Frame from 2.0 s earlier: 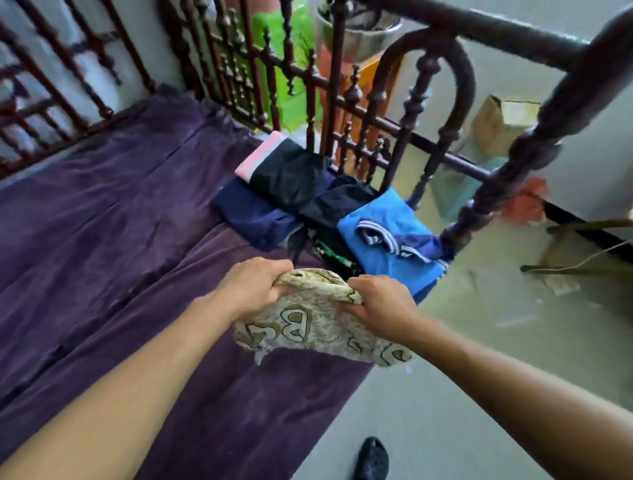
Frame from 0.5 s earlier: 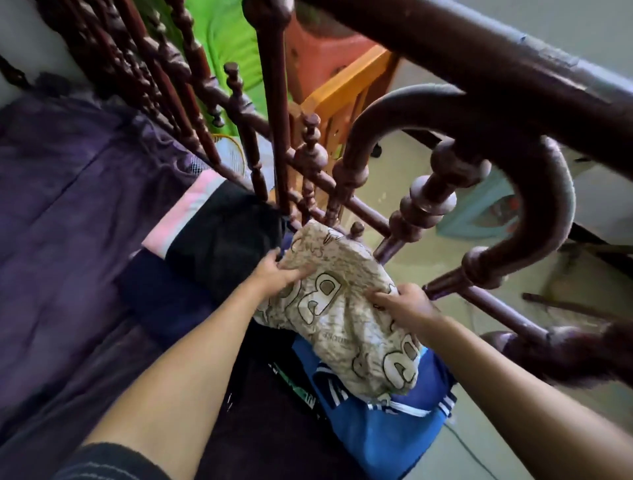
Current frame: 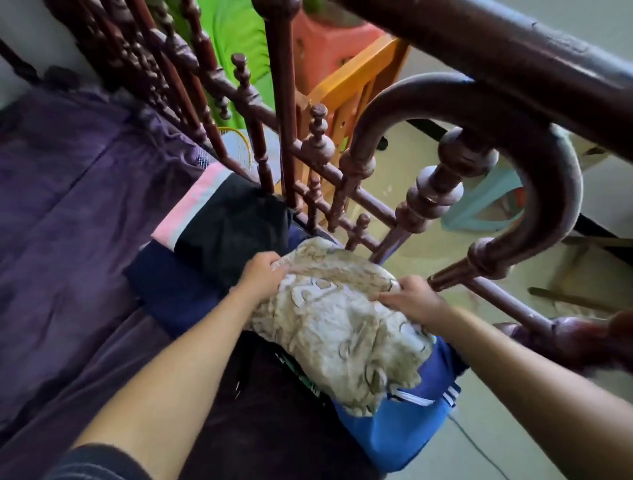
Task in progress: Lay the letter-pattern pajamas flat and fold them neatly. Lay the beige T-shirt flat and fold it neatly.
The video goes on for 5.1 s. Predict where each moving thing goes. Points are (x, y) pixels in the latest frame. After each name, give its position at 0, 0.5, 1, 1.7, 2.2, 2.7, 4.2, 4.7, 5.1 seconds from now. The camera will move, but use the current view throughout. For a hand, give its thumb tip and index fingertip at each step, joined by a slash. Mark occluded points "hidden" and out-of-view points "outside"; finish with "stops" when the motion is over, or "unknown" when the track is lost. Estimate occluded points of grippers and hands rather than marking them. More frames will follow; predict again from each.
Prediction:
letter-pattern pajamas: (338, 319) (336, 327) (333, 321) (341, 283) stops
left hand: (289, 267)/(283, 275) (320, 285)/(319, 262) (286, 322)/(282, 298) outside unknown
right hand: (370, 295)/(388, 305) (341, 347)/(351, 300) (345, 348)/(353, 304) outside unknown

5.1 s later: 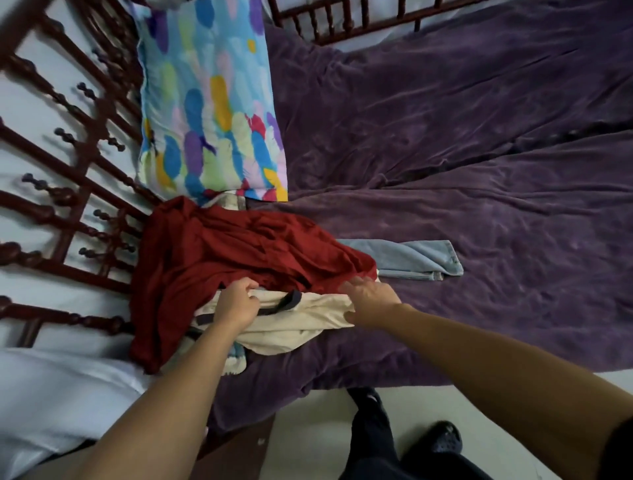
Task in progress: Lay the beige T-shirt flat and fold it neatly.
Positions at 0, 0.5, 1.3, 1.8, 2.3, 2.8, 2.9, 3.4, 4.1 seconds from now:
beige T-shirt with dark trim: (289, 322) (285, 323) outside outside (584, 231) (562, 242) (560, 242) (553, 257) (596, 237)
left hand: (251, 297)/(257, 286) (254, 310)/(255, 286) (605, 34)/(613, 40) outside (446, 209)/(455, 215) (448, 230)/(451, 232) (476, 212)/(478, 214) (543, 183)/(543, 168) (541, 189)/(550, 181)
right hand: (346, 314)/(342, 288) (292, 294)/(301, 289) outside outside (545, 301)/(545, 300) (598, 290)/(591, 285) outside outside outside

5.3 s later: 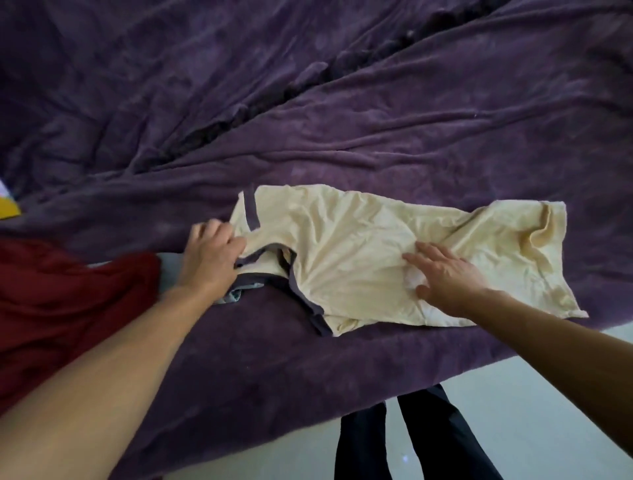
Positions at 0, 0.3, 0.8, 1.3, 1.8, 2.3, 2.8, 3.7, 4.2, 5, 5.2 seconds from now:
beige T-shirt with dark trim: (386, 257) (375, 261) (345, 188) (337, 185) (366, 176) (353, 161) (297, 177) (210, 145) (213, 180) (339, 166) outside
left hand: (228, 272)/(231, 258) (212, 220)/(215, 209) (219, 153)/(214, 150) (370, 246)/(369, 217) (355, 241)/(373, 200) (304, 226)/(298, 195) (281, 196)/(291, 173) (150, 188)/(144, 174) (214, 156)/(214, 131) (302, 166)/(302, 155) (466, 139)/(481, 117)
right hand: (413, 286)/(402, 250) (394, 205)/(398, 191) (405, 138)/(412, 134) (483, 188)/(510, 181) (510, 149)/(518, 177) (455, 108)/(462, 89) (384, 187)/(392, 156) (237, 141)/(243, 108) (268, 152)/(264, 121) (373, 184)/(386, 176) (596, 155)/(608, 148)

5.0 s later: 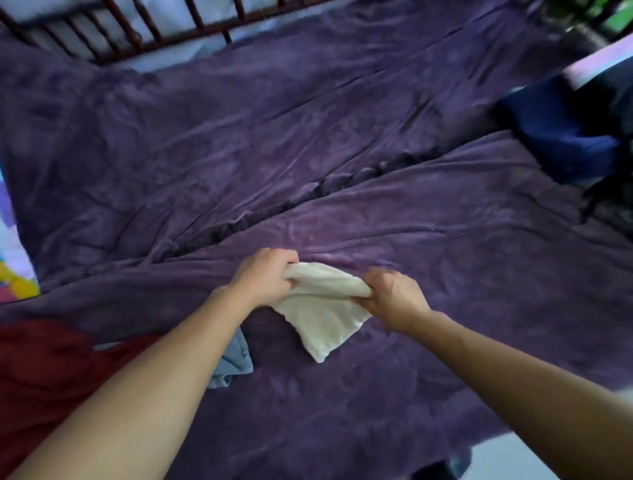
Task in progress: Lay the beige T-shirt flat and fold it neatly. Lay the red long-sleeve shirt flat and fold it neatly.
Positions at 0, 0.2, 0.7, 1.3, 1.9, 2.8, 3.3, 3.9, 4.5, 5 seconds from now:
beige T-shirt with dark trim: (321, 302) (454, 302) outside outside outside outside stops
red long-sleeve dress: (54, 371) (54, 371) (54, 371) (54, 371) (54, 371) (54, 371) (54, 371) (54, 371) outside (2, 400)
left hand: (295, 280)/(296, 271) (411, 280)/(420, 265) outside outside outside/(630, 141) (543, 366)/(521, 358) outside outside outside outside
right hand: (349, 296)/(360, 288) (497, 298)/(506, 292) outside outside outside (575, 282)/(564, 280) (330, 467)/(331, 446) (78, 461)/(95, 446) outside (28, 356)/(36, 346)

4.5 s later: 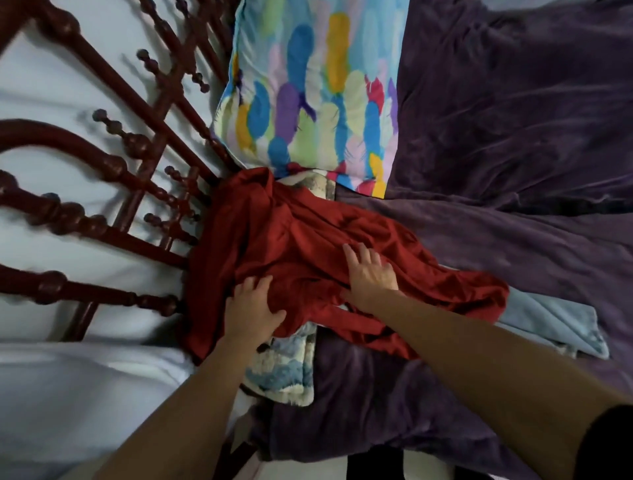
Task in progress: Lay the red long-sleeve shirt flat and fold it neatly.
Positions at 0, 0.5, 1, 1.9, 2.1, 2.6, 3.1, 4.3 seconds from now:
red long-sleeve dress: (312, 257) (318, 268) (342, 282) (354, 258) (376, 247) (418, 247) (421, 231) outside
left hand: (283, 309)/(270, 276) (349, 287)/(344, 288) (390, 314)/(386, 314) (460, 326)/(459, 284) (495, 282)/(489, 281) (507, 190)/(476, 175) (497, 160)/(474, 175) unknown
right hand: (343, 288)/(349, 248) (490, 261)/(489, 255) (517, 385)/(521, 386) (492, 318)/(496, 311) (571, 280)/(585, 291) (582, 241)/(593, 238) (597, 228)/(609, 235) unknown

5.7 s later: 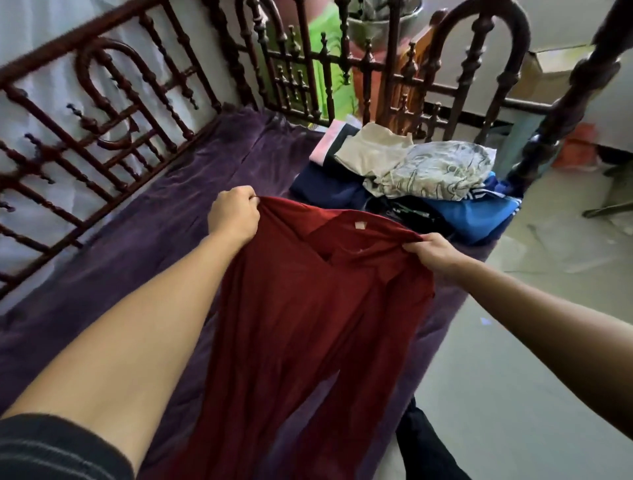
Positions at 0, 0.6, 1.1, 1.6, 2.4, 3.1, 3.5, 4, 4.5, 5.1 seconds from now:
red long-sleeve dress: (302, 341) (353, 294) (352, 304) (338, 324) (317, 319) (276, 322) (257, 345) (245, 341) (282, 354) (291, 349)
left hand: (255, 197)/(253, 204) (329, 220)/(322, 218) (272, 370)/(260, 373) (252, 325)/(249, 322) (230, 371)/(230, 377) (201, 446)/(198, 447) (89, 454)/(95, 460) (163, 472)/(141, 457) outside (353, 433)/(354, 436)
right hand: (401, 248)/(398, 254) (419, 240)/(424, 229) (327, 278)/(322, 275) (280, 279)/(279, 275) (284, 296)/(284, 295) (230, 351)/(221, 351) (187, 317)/(188, 307) (244, 405)/(234, 399) (317, 468)/(302, 462) (430, 340)/(426, 341)

